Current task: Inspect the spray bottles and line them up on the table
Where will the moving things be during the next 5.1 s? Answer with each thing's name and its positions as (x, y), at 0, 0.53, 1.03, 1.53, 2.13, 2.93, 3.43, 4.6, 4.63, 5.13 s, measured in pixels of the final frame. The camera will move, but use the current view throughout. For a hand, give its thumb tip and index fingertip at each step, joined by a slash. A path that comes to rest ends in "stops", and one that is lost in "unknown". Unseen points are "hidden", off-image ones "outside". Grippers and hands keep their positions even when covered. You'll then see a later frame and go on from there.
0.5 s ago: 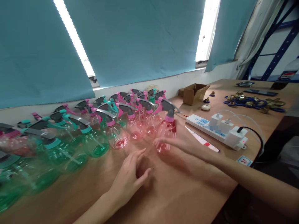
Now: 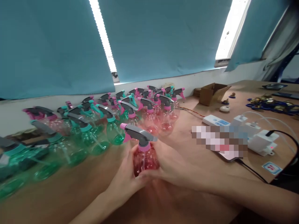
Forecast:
pink spray bottle with grey trigger head: (145, 157) (103, 187) (100, 176) (106, 172) (108, 171) (107, 171) (108, 170) (116, 168) stops
left hand: (152, 174)/(143, 144) (117, 211)/(113, 166) (105, 198)/(108, 178) (103, 196)/(107, 177) (101, 195)/(106, 178) stops
right hand: (138, 177)/(139, 152) (84, 188)/(77, 170) (102, 163)/(81, 153) (109, 163)/(98, 158) (108, 163)/(89, 144) (98, 164)/(96, 163) (102, 163)/(97, 164) (111, 159)/(97, 144) (111, 159)/(97, 143) (109, 160)/(94, 142)

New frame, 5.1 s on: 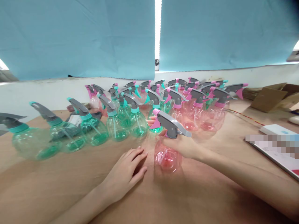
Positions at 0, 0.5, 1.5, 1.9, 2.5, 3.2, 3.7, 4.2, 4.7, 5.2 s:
right hand: (163, 140)/(150, 120) (163, 139)/(151, 126) (165, 139)/(155, 131) (166, 139)/(160, 136) (163, 137)/(150, 120) (164, 138)/(151, 118) (165, 138)/(154, 128) (164, 138)/(154, 131) (166, 139)/(163, 134) (166, 137)/(167, 137)

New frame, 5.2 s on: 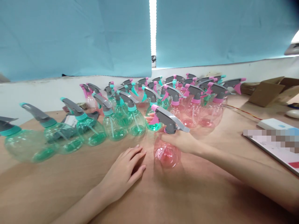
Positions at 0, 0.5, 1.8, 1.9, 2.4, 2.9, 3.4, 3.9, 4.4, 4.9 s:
pink spray bottle with grey trigger head: (168, 144) (168, 145) (169, 144) (169, 145) (168, 144) (168, 144) (187, 148) (267, 129) (261, 104) (234, 106)
left hand: (144, 166)/(147, 154) (144, 166)/(147, 154) (144, 166)/(147, 153) (144, 166)/(147, 153) (144, 166)/(147, 153) (144, 164)/(147, 153) (150, 158)/(152, 149) (196, 144)/(197, 139) (222, 141)/(224, 135) (221, 142)/(223, 136)
right hand: (163, 136)/(164, 136) (161, 135)/(158, 136) (163, 136)/(159, 133) (162, 135)/(158, 133) (158, 134)/(146, 122) (157, 143)/(154, 121) (185, 152)/(188, 146) (273, 124)/(257, 120) (259, 98)/(256, 97) (233, 102)/(235, 94)

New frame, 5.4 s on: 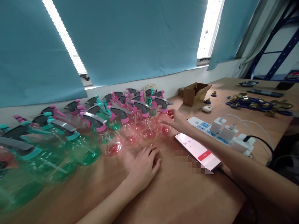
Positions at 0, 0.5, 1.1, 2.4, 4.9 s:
left hand: (158, 160)/(160, 152) (159, 160)/(160, 153) (159, 161)/(160, 153) outside outside
right hand: (161, 121)/(167, 113) (160, 120)/(165, 112) (174, 126)/(179, 115) outside unknown

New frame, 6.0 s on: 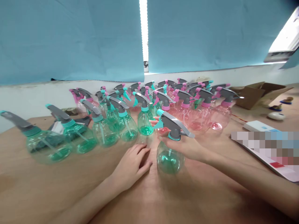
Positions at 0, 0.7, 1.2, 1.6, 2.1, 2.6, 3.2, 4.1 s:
right hand: (163, 138)/(158, 136) (160, 138)/(160, 140) (161, 139)/(162, 139) (162, 139)/(161, 142) (162, 139)/(160, 143) (163, 139)/(155, 130) (164, 140)/(153, 131) (168, 140)/(158, 131)

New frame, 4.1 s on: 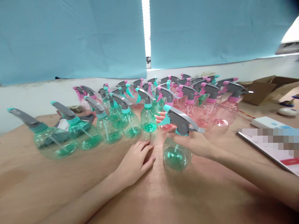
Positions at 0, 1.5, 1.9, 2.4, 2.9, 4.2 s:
green spray bottle with grey trigger head: (178, 146) (181, 147) (182, 148) (182, 147) (185, 149) (182, 148)
right hand: (172, 135)/(162, 126) (167, 138)/(159, 118) (173, 137)/(161, 119) (174, 137)/(158, 121) (178, 137)/(169, 131) (171, 134)/(162, 123)

